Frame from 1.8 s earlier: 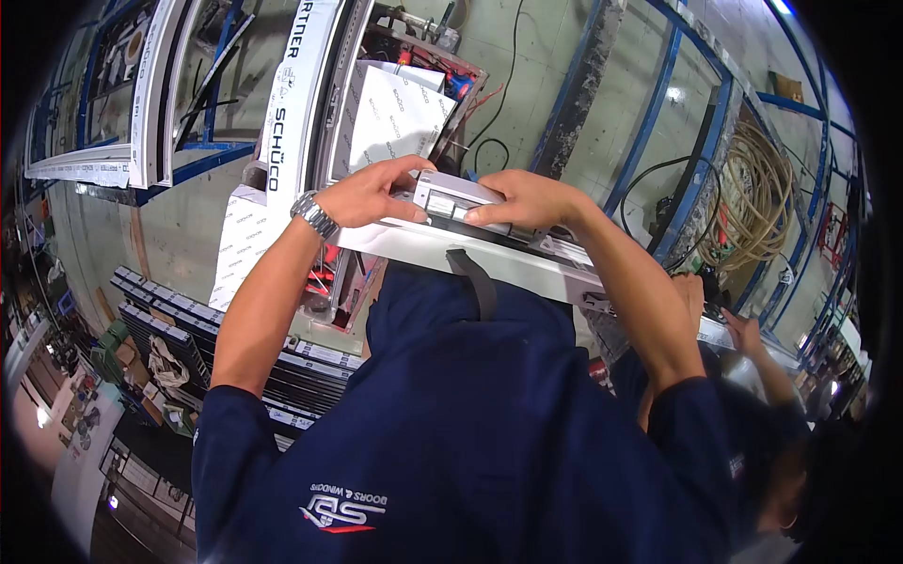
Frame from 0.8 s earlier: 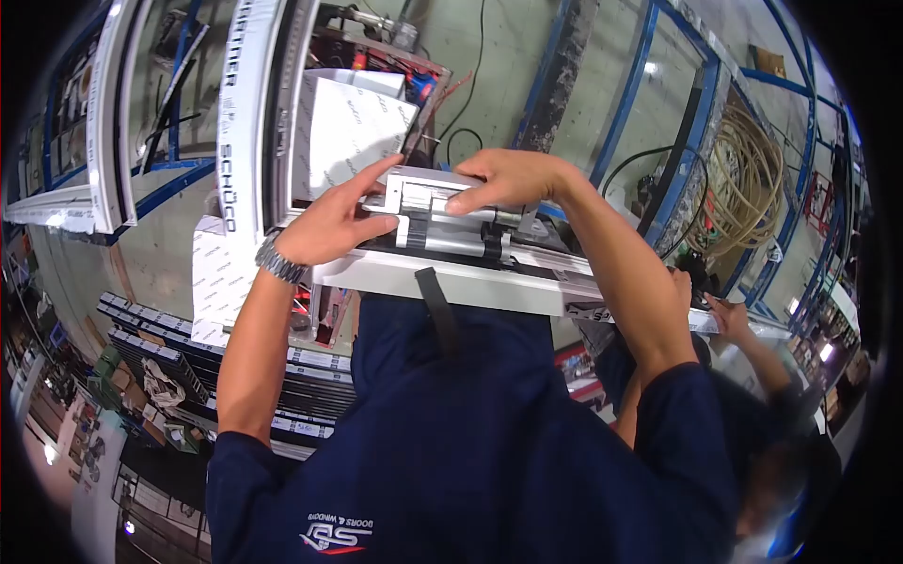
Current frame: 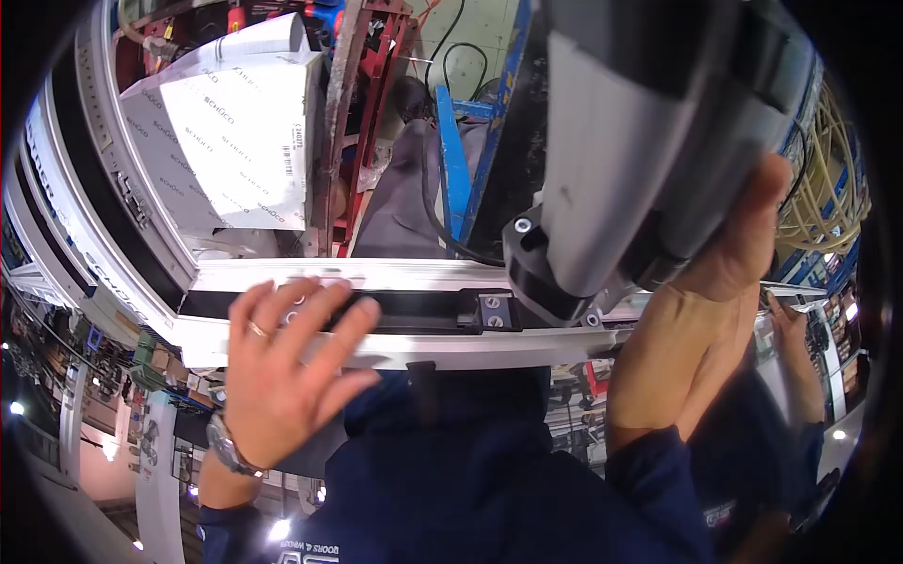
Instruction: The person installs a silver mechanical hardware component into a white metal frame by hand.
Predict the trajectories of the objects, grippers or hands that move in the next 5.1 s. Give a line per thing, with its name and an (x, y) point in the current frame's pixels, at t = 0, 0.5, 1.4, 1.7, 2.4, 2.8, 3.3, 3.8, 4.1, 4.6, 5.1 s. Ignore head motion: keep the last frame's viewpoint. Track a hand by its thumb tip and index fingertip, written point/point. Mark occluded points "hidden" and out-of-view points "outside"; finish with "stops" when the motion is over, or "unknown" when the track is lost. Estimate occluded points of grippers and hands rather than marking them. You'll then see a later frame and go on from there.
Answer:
silver metal concealed hinge: (656, 141) (695, 159) (703, 169) (699, 173) (717, 212) (728, 198) (722, 212) (707, 203) (705, 207) (716, 197) (718, 182)
left hand: (369, 369)/(363, 305) (449, 368)/(429, 330) (295, 341)/(286, 283) (297, 344)/(293, 284) (282, 312)/(282, 288) (285, 330)/(277, 320) (288, 313)/(283, 298) (300, 298)/(296, 280) (304, 296)/(293, 286) (307, 297)/(296, 289) (384, 331)/(377, 301)
right hand: (747, 189)/(675, 106) (804, 216)/(766, 136) (794, 199)/(779, 139) (771, 202)/(777, 145) (812, 228)/(730, 131) (759, 182)/(719, 142) (808, 238)/(704, 139) (816, 242)/(714, 121) (803, 241)/(710, 142) (820, 230)/(711, 111) (811, 229)/(728, 119)

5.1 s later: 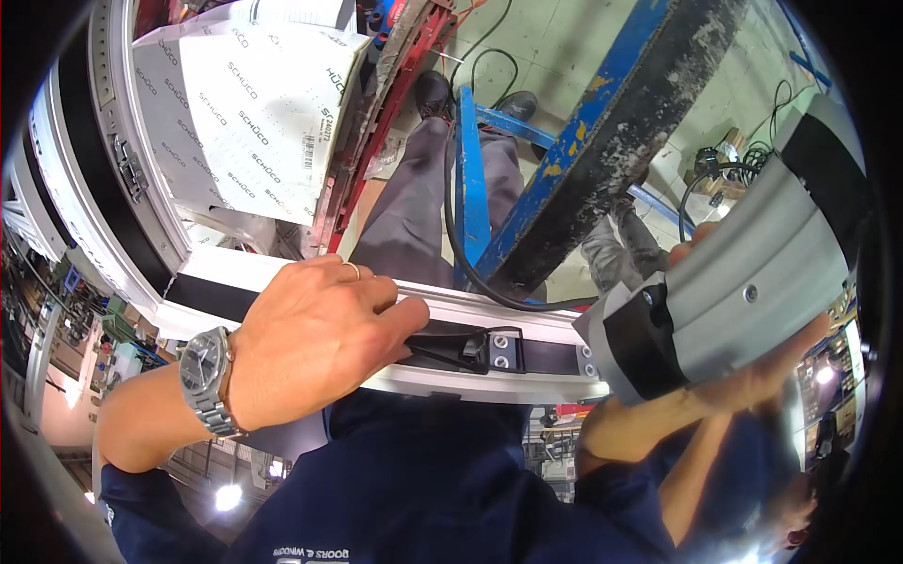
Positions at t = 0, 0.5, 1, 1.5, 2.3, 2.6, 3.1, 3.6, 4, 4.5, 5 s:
silver metal concealed hinge: (741, 275) (742, 269) (742, 264) (743, 258) (746, 261) (744, 258) (787, 321) (806, 356) (751, 379) hidden hidden
black plastic cover insert: (420, 343) (428, 342) (479, 347) (494, 343) (454, 269) (412, 269) (396, 307) (317, 294) (274, 326) (250, 315) (290, 278)
left hand: (392, 359)/(389, 327) (399, 347)/(398, 330) (458, 372)/(457, 350) (481, 366)/(480, 356) (481, 322)/(488, 299) (409, 327)/(412, 306) (374, 360)/(413, 324) (302, 321)/(306, 280) (273, 310)/(255, 267) (249, 306)/(238, 278) (248, 297)/(239, 246)

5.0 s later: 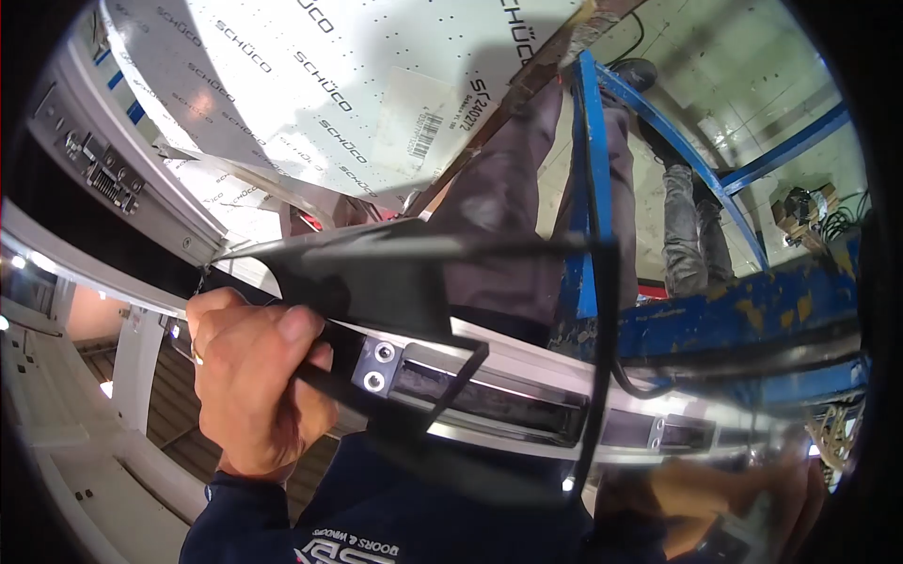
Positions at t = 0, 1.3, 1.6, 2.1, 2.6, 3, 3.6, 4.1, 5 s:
black plastic cover insert: (374, 310) (507, 369) (507, 373) (497, 361) (498, 370) (493, 356) (486, 351) (497, 389) (497, 389)
left hand: (315, 344)/(304, 315) (493, 458)/(522, 448) (485, 459)/(508, 451) (501, 451)/(533, 435) (529, 473)/(576, 459) (553, 463)/(589, 444) (562, 460)/(593, 445) (391, 422)/(370, 364) (425, 444)/(406, 389)

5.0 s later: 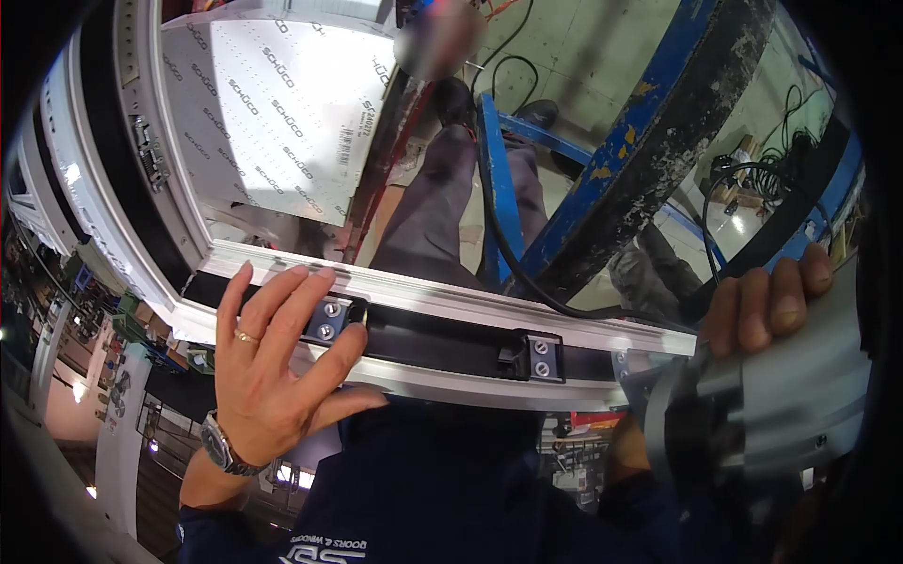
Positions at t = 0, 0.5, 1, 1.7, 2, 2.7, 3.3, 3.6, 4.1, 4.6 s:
silver metal concealed hinge: (776, 402) (781, 377) (768, 375) (634, 200) (446, 239) (405, 333) (376, 295) (400, 288) (380, 292) (389, 292)
left hand: (379, 397)/(351, 333) (406, 410)/(421, 348) (410, 411)/(390, 343) (400, 400)/(381, 331) (395, 403)/(369, 333) (529, 414)/(400, 544) (449, 412)/(278, 350) (295, 351)/(284, 312) (315, 354)/(321, 336) (319, 360)/(321, 339)
right hand: (841, 308)/(813, 272) (838, 288)/(806, 252) (824, 295)/(786, 249) (723, 282)/(613, 182) (501, 303)/(487, 234) (446, 392)/(440, 282) (376, 344)/(429, 265) (385, 321)/(445, 265) (386, 349)/(462, 299) (406, 371)/(482, 304)

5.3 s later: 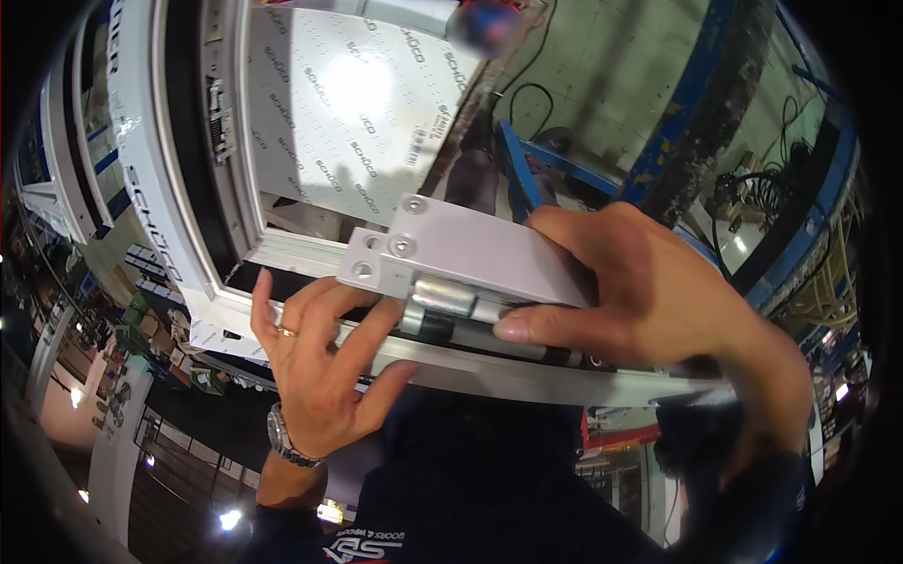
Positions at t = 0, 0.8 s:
silver metal concealed hinge: (477, 278) (497, 282)
right hand: (508, 335)/(558, 284) (503, 298)/(538, 281)

